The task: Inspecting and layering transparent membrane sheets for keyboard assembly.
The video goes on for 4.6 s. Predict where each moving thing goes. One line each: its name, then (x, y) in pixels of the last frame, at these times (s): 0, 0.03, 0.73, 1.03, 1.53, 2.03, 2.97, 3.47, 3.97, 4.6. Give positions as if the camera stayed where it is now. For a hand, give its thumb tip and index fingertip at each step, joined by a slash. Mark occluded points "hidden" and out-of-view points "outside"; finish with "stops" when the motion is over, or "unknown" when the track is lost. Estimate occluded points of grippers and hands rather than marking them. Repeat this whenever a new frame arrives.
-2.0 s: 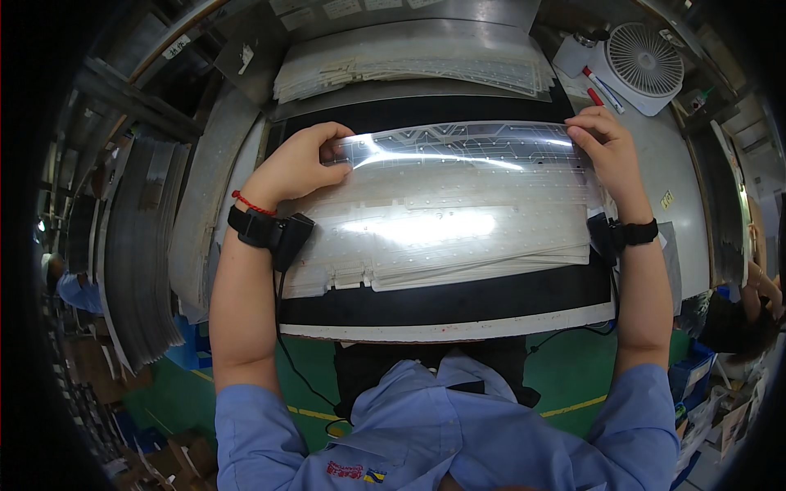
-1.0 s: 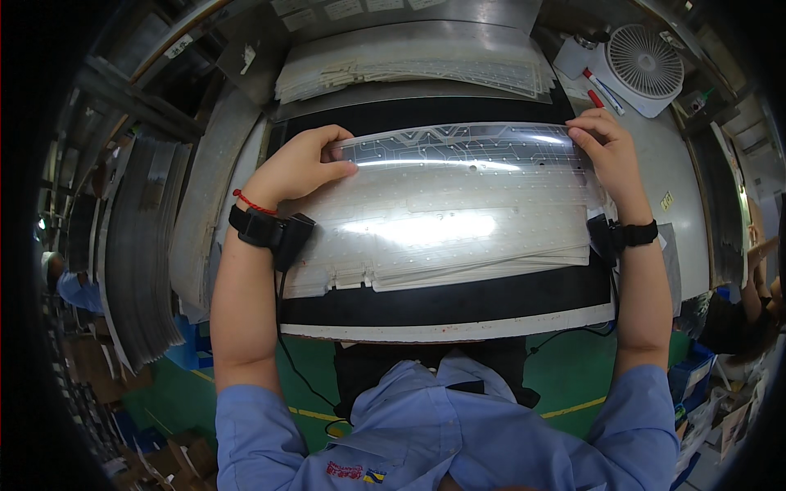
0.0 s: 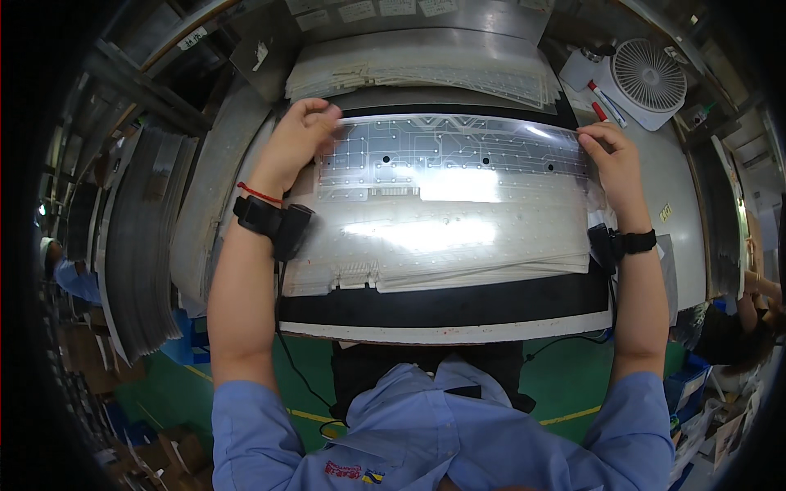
transparent keyboard membrane sheet: (454, 157) (455, 157) (455, 158) (456, 162) (463, 166) (456, 165) (455, 147) (456, 136) (459, 125) (459, 122)
left hand: (336, 112)/(330, 111) (345, 117)/(332, 108) (333, 119)/(338, 113) (335, 110)/(337, 130) (371, 184)/(355, 159) (344, 131)/(348, 132) (343, 112)/(348, 114) (347, 117)/(352, 112) (332, 116)/(338, 108) (327, 114)/(327, 105)

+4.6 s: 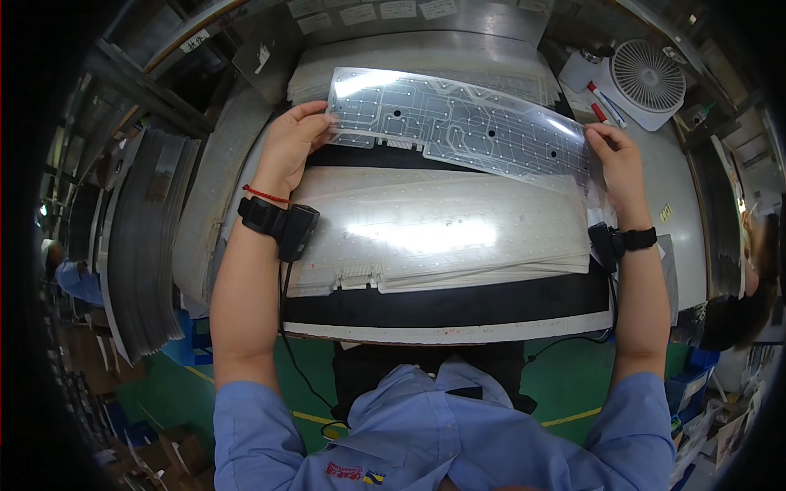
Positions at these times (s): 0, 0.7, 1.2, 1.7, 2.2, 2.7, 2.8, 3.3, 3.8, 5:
transparent keyboard membrane sheet: (459, 124) (459, 121) (458, 121) (457, 118) (459, 120) (458, 119) (459, 119) (459, 121) (448, 123) (425, 63)
left hand: (330, 116)/(329, 107) (331, 114)/(325, 104) (328, 112)/(323, 103) (327, 112)/(323, 103) (325, 112)/(323, 103) (325, 113)/(322, 102) (326, 113)/(322, 102) (324, 106)/(329, 102) (313, 108)/(324, 108) (292, 100)/(308, 108)
right hand: (590, 132)/(586, 128) (590, 132)/(586, 128) (590, 133)/(586, 127) (590, 133)/(586, 127) (589, 133)/(585, 127) (590, 132)/(585, 127) (590, 132)/(585, 126) (589, 133)/(585, 127) (587, 134)/(580, 127) (562, 167)/(557, 163)

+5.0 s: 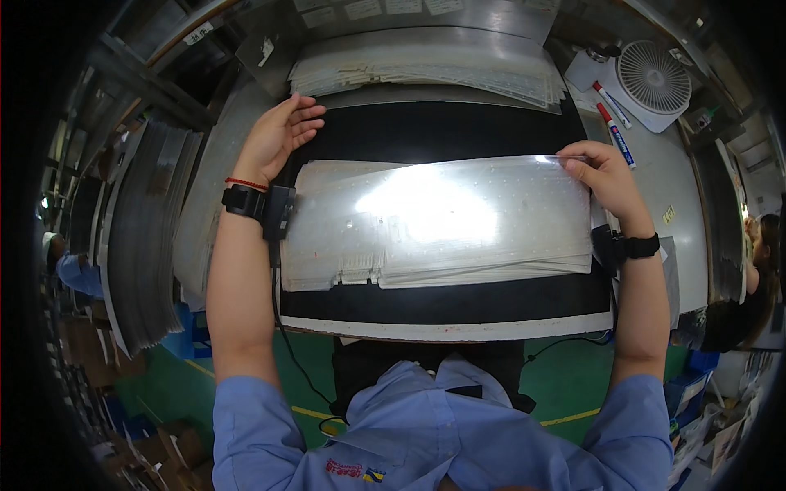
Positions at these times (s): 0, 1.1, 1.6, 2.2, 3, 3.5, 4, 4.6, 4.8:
transparent keyboard membrane sheet: (445, 211) (454, 123) (449, 115) (450, 114) (451, 112) (452, 117) (456, 113) stops
left hand: (295, 94)/(311, 102) (344, 128)/(347, 119) (336, 118)/(337, 112) (334, 116)/(336, 111) (337, 115)/(340, 108) (340, 115)/(342, 104) (328, 100)/(333, 97) (331, 110)/(334, 91) (304, 91)/(322, 88)
right hand: (566, 166)/(561, 161) (600, 128)/(591, 123) (600, 129)/(589, 122) unknown

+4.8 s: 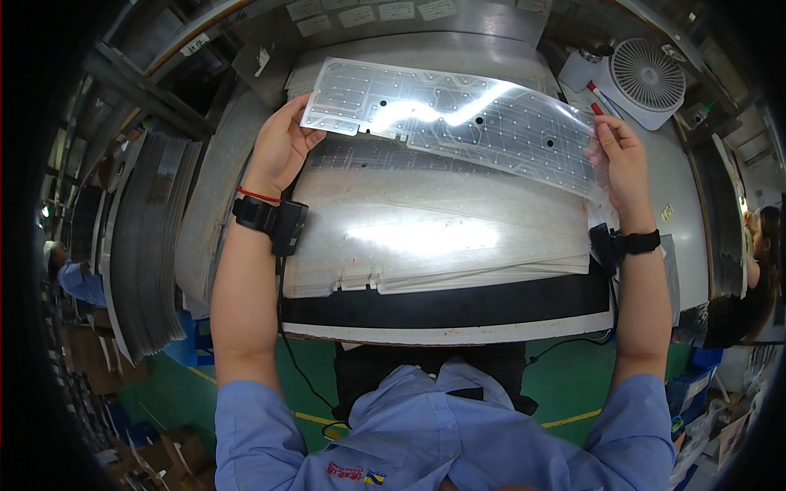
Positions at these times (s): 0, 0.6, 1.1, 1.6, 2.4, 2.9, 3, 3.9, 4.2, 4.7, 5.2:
transparent keyboard membrane sheet: (452, 117) (455, 127) (453, 126) (457, 114) (422, 62) stops
transparent keyboard membrane sheet: (442, 176) (442, 176) (442, 176) (442, 176) (442, 176) (448, 162) (448, 161) (451, 149) stops
left hand: (300, 100)/(318, 97) (320, 108)/(334, 117) (342, 132)/(343, 123) (314, 109)/(330, 107) (276, 104)/(288, 102) (296, 105)/(308, 108) (302, 107)/(313, 108) (328, 129)/(330, 120) (327, 126)/(328, 119) (326, 124)/(326, 116) (323, 119)/(325, 114)
right hand: (602, 125)/(593, 119) (594, 130)/(585, 126) (596, 128)/(588, 123) (601, 127)/(593, 120) (575, 147)/(571, 142) (581, 143)/(571, 136) (583, 139)/(573, 133) (590, 129)/(580, 125) stops

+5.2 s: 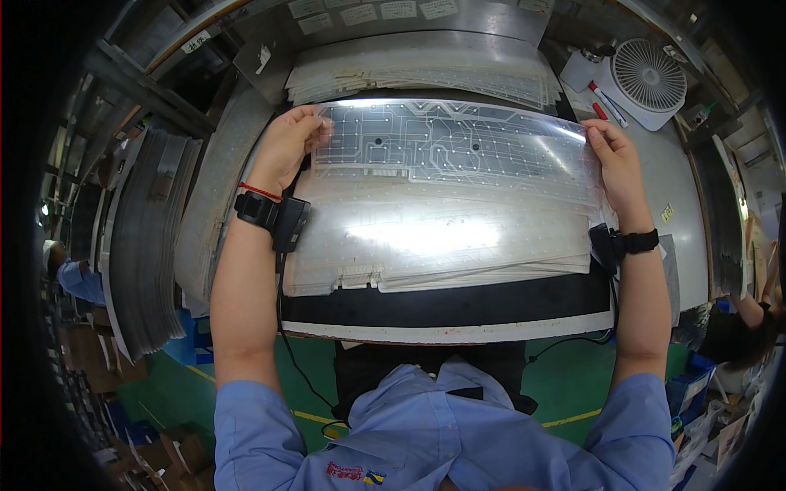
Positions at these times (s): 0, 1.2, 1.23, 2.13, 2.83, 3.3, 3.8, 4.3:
left hand: (325, 117)/(326, 112) (305, 104)/(320, 104) (304, 103)/(320, 104) (318, 107)/(321, 106) (304, 102)/(321, 110) stops

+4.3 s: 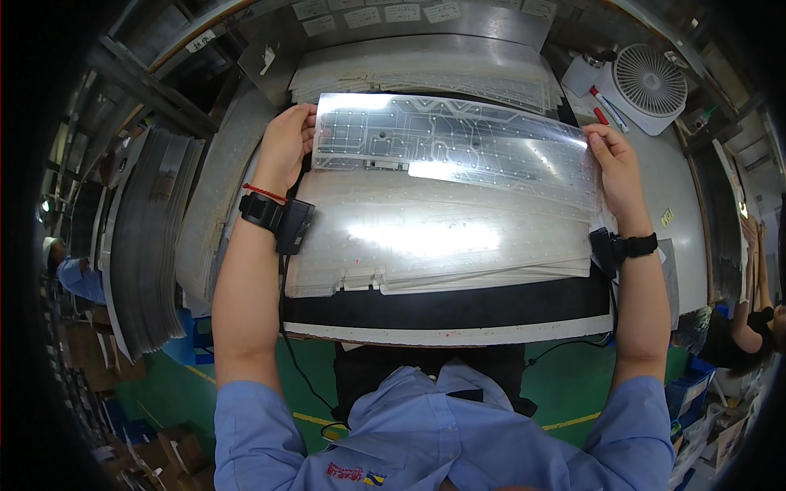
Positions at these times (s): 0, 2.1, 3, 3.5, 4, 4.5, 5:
transparent keyboard membrane sheet: (451, 140) (451, 123) (431, 67) (431, 67) hidden hidden hidden
transparent keyboard membrane sheet: hidden (450, 172) (453, 158) (447, 129) (448, 113) stops

